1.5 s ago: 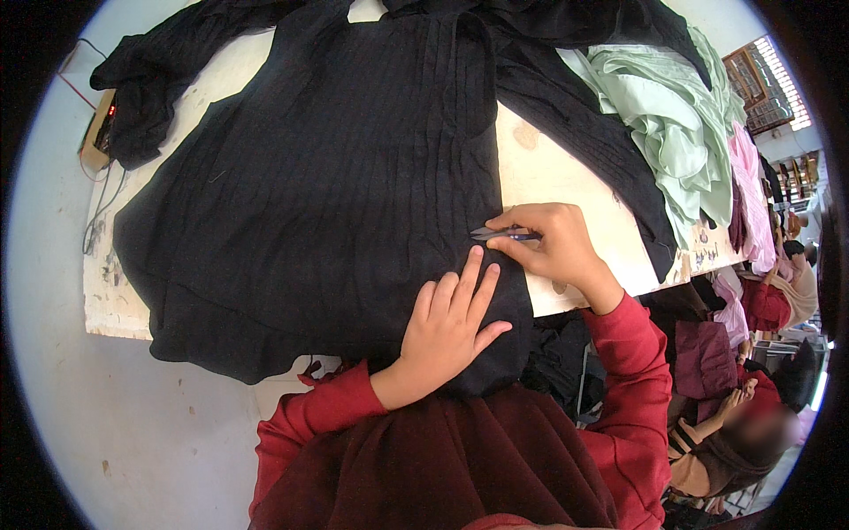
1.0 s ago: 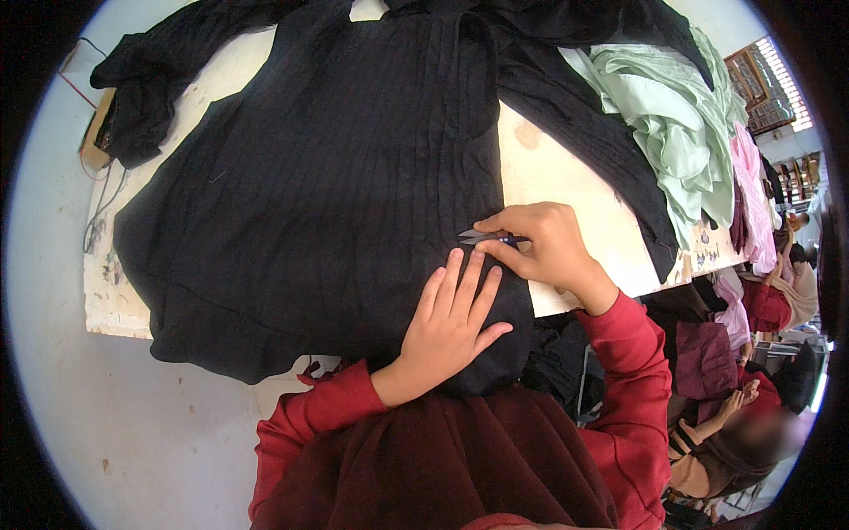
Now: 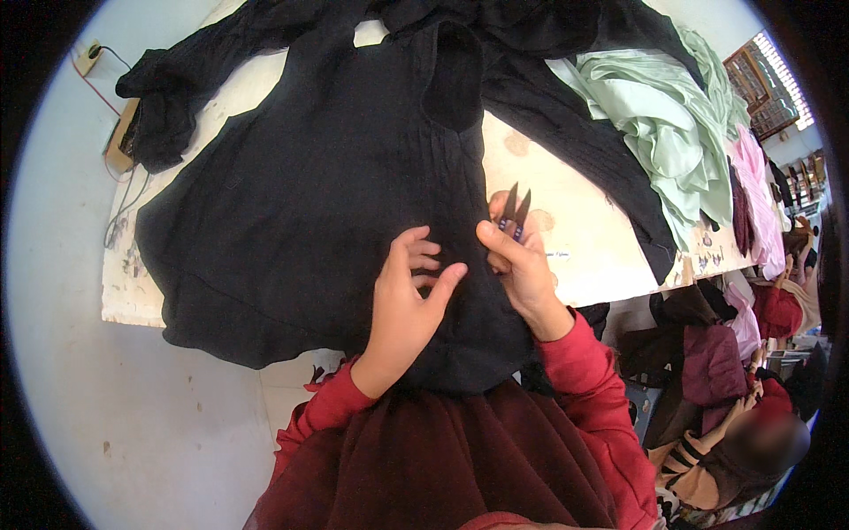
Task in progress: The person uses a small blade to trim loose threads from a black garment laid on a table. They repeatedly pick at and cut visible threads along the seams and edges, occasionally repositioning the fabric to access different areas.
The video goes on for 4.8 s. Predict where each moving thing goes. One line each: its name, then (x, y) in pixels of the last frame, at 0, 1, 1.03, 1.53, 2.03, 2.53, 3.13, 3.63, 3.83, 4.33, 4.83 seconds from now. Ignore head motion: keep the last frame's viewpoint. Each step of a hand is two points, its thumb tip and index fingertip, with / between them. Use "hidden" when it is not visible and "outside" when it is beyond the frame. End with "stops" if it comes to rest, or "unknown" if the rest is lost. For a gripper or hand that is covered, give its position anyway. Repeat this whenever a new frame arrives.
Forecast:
blue thread snips: (512, 219) (485, 263) (480, 263) (468, 260) (466, 260) (497, 239) (513, 262) (506, 251) (481, 256) stops
left hand: (447, 262)/(430, 234) (425, 277)/(399, 246) (424, 277)/(399, 246) (419, 272)/(399, 239) (423, 275)/(397, 241) (450, 288)/(426, 247) (453, 297)/(387, 233) (454, 307)/(460, 280) (455, 306)/(462, 283) (453, 310)/(461, 287) unknown
right hand: (479, 228)/(487, 208) (462, 269)/(472, 225) (458, 275)/(467, 233) (450, 269)/(457, 247) (456, 270)/(460, 248) (464, 248)/(474, 211) (475, 260)/(480, 216) (481, 260)/(486, 227) (464, 265)/(470, 240) stops

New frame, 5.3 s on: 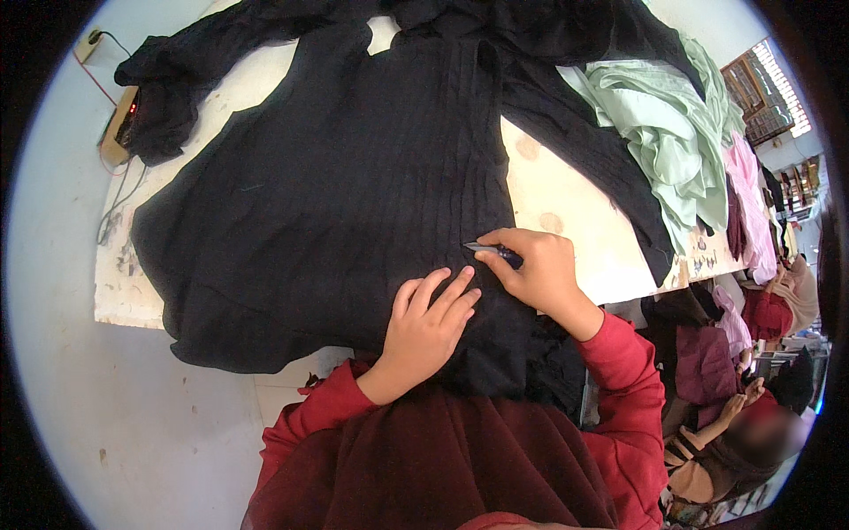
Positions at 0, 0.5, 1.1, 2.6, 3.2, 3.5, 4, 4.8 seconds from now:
blue thread snips: (495, 250) (478, 252) (490, 240) (497, 255) (499, 260) (492, 258) (477, 255) (497, 239)
left hand: (467, 313)/(472, 294) (461, 311)/(460, 284) (457, 298)/(446, 275) (458, 316)/(460, 288) (460, 293)/(431, 243) (451, 297)/(423, 242) (453, 298)/(425, 243) (444, 299)/(437, 262)
right hand: (481, 258)/(486, 241) (466, 258)/(467, 242) (471, 250)/(476, 227) (471, 269)/(488, 228) (479, 271)/(485, 242) (474, 267)/(481, 244) (464, 263)/(469, 246) (476, 250)/(485, 226)

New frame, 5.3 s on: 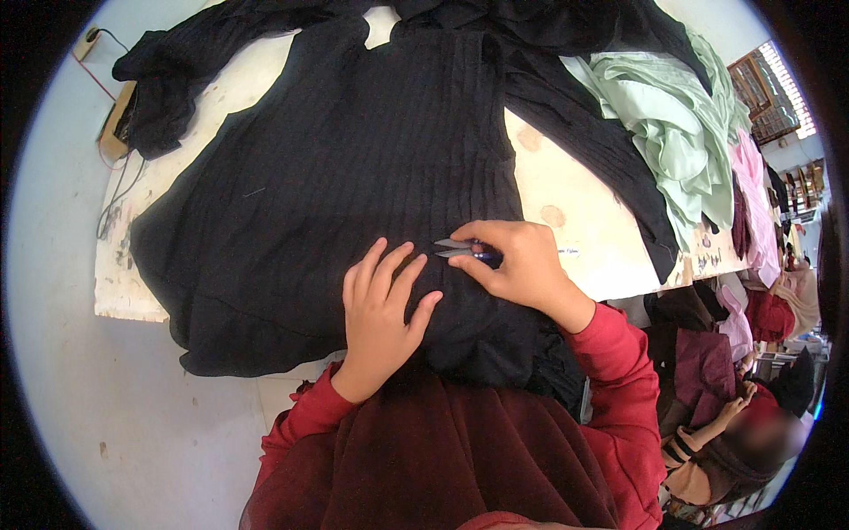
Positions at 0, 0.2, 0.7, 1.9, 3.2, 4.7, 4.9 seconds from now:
blue thread snips: (470, 250) (466, 250) (469, 242) (451, 251) (502, 245) (471, 251) (472, 252)
black pleated garment: (348, 216) (346, 216) (345, 215) hidden (366, 227) stops
right hand: (456, 258)/(459, 238) (452, 259)/(457, 241) (454, 250)/(461, 238) (433, 257)/(441, 239) (486, 258)/(488, 235) (458, 258)/(461, 242) (459, 259)/(462, 244)

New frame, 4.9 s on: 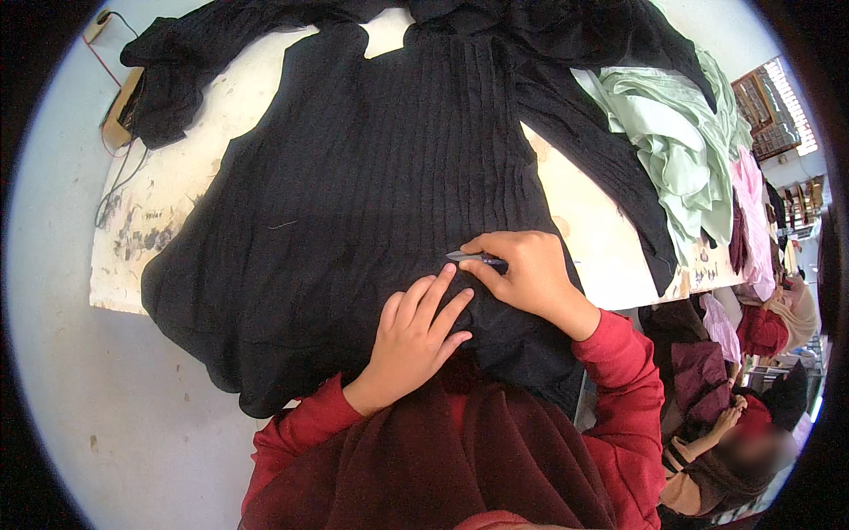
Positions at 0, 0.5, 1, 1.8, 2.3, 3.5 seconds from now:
blue thread snips: (478, 258) (479, 252) (462, 253) (459, 249) (447, 254) (444, 256)
left hand: (465, 336)/(467, 293) (465, 337)/(465, 291) (461, 335)/(457, 287) (455, 335)/(436, 282) (454, 334)/(437, 286) (444, 327)/(406, 272)
right hand: (465, 265)/(468, 250) (467, 263)/(472, 246) (451, 261)/(454, 243) (447, 259)/(450, 240) (437, 261)/(439, 245) (432, 266)/(434, 247)

